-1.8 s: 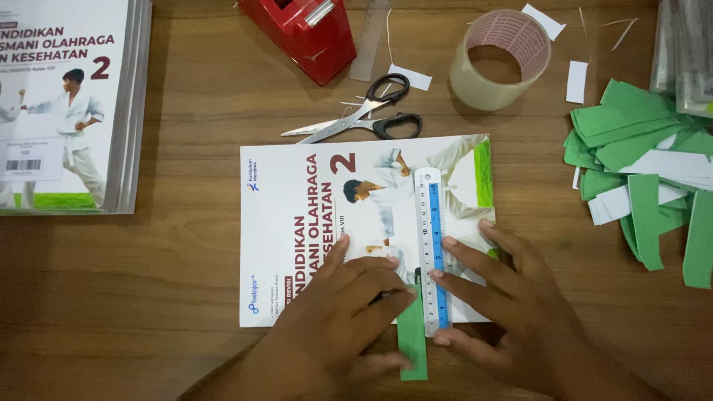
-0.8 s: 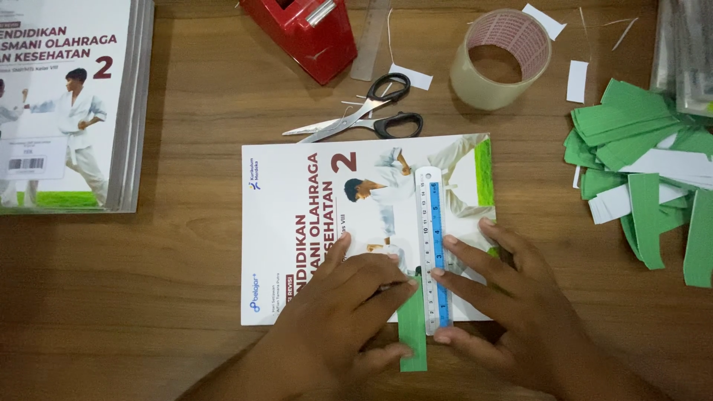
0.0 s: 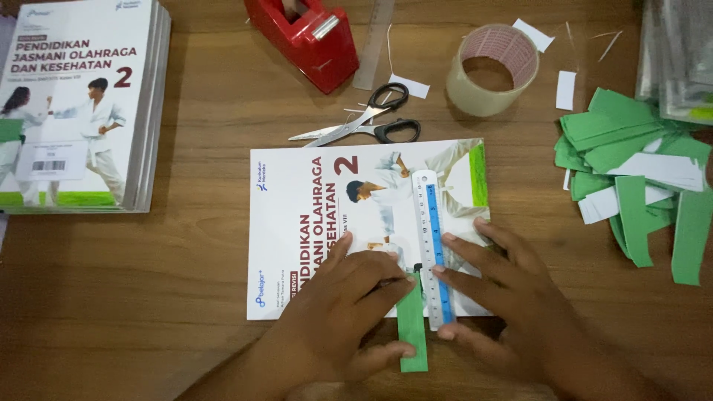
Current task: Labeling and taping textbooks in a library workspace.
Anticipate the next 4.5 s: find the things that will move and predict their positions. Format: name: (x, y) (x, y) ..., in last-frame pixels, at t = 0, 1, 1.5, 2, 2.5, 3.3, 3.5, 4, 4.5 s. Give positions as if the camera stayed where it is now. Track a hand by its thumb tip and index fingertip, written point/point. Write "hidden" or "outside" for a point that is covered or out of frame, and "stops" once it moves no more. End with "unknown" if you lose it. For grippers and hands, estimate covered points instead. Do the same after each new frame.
green paper strip: (412, 322) (413, 334) (411, 287) hidden hidden hidden hidden (403, 340) (414, 348)
short white and blue ruler: (432, 250) (451, 203) (434, 200) stops
small piece of clear tape: hidden hidden hidden hidden (296, 15) (335, 4) (354, 24) (379, 165) (440, 293)
left hand: (412, 356)/(411, 290) (406, 368)/(411, 304) (398, 290)/(389, 283) (387, 265)/(396, 259) (387, 274)/(398, 266) (396, 276)/(398, 265) (402, 284)/(393, 280) (400, 388)/(403, 307) outside/(411, 309)
right hand: (442, 336)/(437, 276) (460, 224)/(458, 194) (351, 46)/(349, 43) outside/(314, 20) (301, 4)/(302, 9) (331, 34)/outside (347, 50)/(356, 1) (399, 191)/(391, 157) (473, 310)/(468, 300)

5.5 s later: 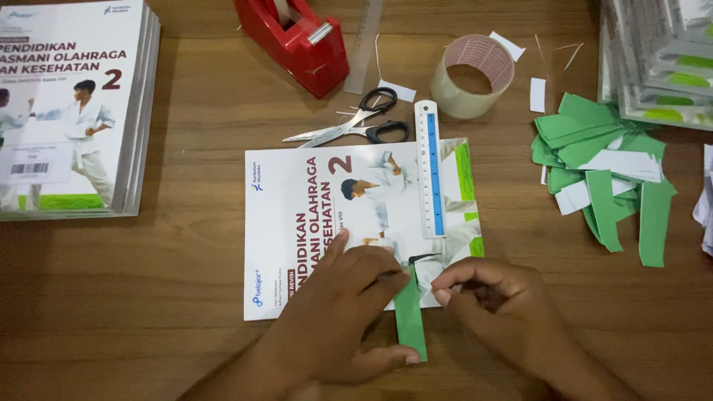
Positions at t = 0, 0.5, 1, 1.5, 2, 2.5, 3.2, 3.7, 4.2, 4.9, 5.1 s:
green paper strip: (410, 314) (409, 317) (409, 319) (409, 322) (409, 316) (412, 313) (411, 313) (429, 312) stops
short white and blue ruler: (430, 169) (430, 169) (430, 169) (430, 169) (430, 169) (430, 169) (430, 169) (456, 177) (493, 178) (500, 169) (501, 183)
small piece of clear tape: (424, 288) (416, 286) (418, 281) (415, 279) (415, 273) hidden hidden hidden hidden hidden hidden
left hand: (415, 361)/(408, 280) (416, 363)/(411, 283) (410, 354)/(407, 286) (409, 359)/(409, 289) (408, 348)/(411, 287) (407, 346)/(411, 283) (412, 347)/(411, 280) (388, 298)/(383, 252) (391, 300)/(371, 234) (391, 292)/(370, 227) (393, 288)/(373, 224)
right hand: (445, 302)/(436, 294) (434, 307)/(427, 282) (430, 309)/(426, 271) (425, 307)/(422, 272) (425, 303)/(414, 266) (442, 292)/(434, 268) (443, 295)/(446, 277) (453, 231)/(454, 207) (518, 218)/(513, 197) (519, 213)/(531, 205) (510, 153)/(505, 126)

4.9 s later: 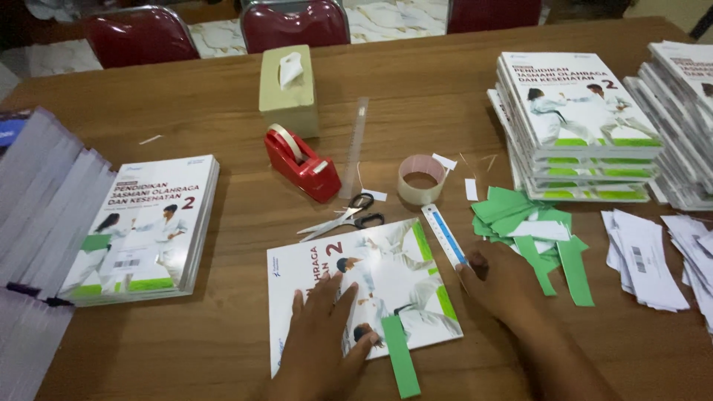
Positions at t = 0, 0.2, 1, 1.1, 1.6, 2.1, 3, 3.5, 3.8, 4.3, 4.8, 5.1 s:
white textbook with karate cover: (359, 295) (359, 293) (355, 276) stops
wide roll of clear tape: (421, 179) (421, 179) (425, 276) (427, 280) (435, 291) (436, 306) (440, 312) (441, 303) (435, 314) (435, 320) (436, 314) (441, 307)
left hand: (374, 337)/(355, 287) (374, 331)/(355, 284) (388, 306)/(375, 249) (410, 313)/(391, 234) (414, 303)/(414, 290) (405, 283)/(405, 284) (423, 311)/(421, 305) (426, 323)/(424, 319) (415, 305)/(416, 304) (411, 303)/(417, 283) (416, 306)/(417, 307) (434, 337)/(428, 334)
right hand: (464, 270)/(473, 264) (441, 227)/(434, 211) (426, 315)/(419, 295) (424, 319)/(411, 302) (420, 335)/(420, 323) (414, 350)/(429, 325) (437, 345)/(431, 302) (442, 333)/(436, 325) (434, 353)/(418, 319) (440, 359)/(427, 330) (441, 347)/(433, 328) (442, 338)/(438, 319)

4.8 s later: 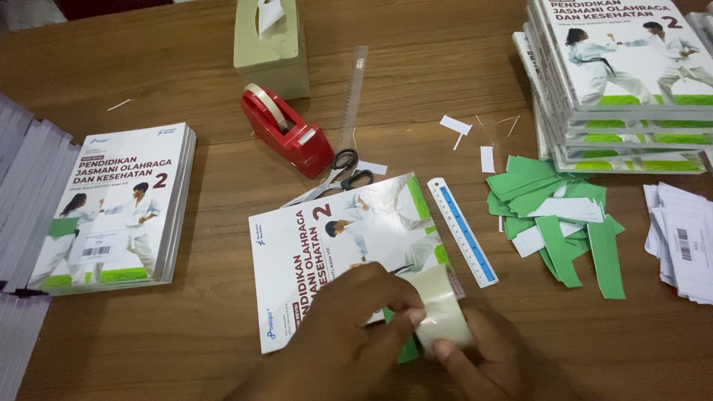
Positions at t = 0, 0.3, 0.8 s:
wide roll of clear tape: (438, 311) (444, 301) (424, 332)
left hand: (412, 318)/(414, 318) (434, 355)/(427, 350) (387, 272)/(385, 280)
right hand: (443, 353)/(433, 328) (444, 341)/(440, 317) (430, 368)/(419, 355)

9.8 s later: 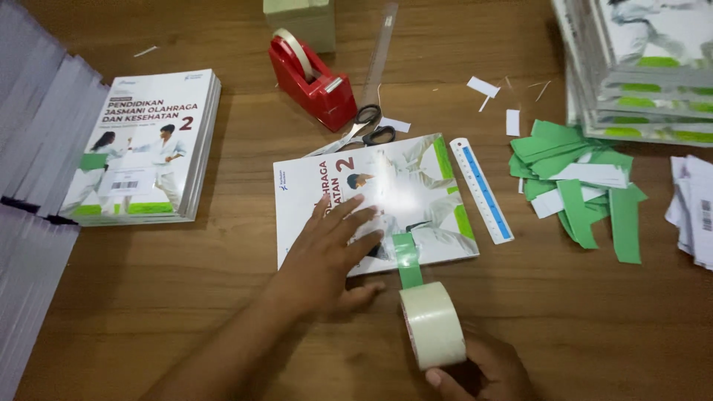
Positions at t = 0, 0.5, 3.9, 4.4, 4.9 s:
white textbook with karate cover: (372, 208) (377, 206) (394, 281) (399, 283) (397, 294)
green paper strip: (407, 261) (411, 246) (413, 244) (419, 248) (412, 247)
wide roll of clear tape: (432, 325) (432, 315) hidden hidden (431, 298)
left hand: (382, 289)/(381, 234) (353, 266)/(365, 231) (399, 310)/(403, 215) (393, 294)/(427, 229) (390, 290)/(416, 229)
right hand: (435, 384)/(426, 347) (446, 366)/(429, 344) unknown

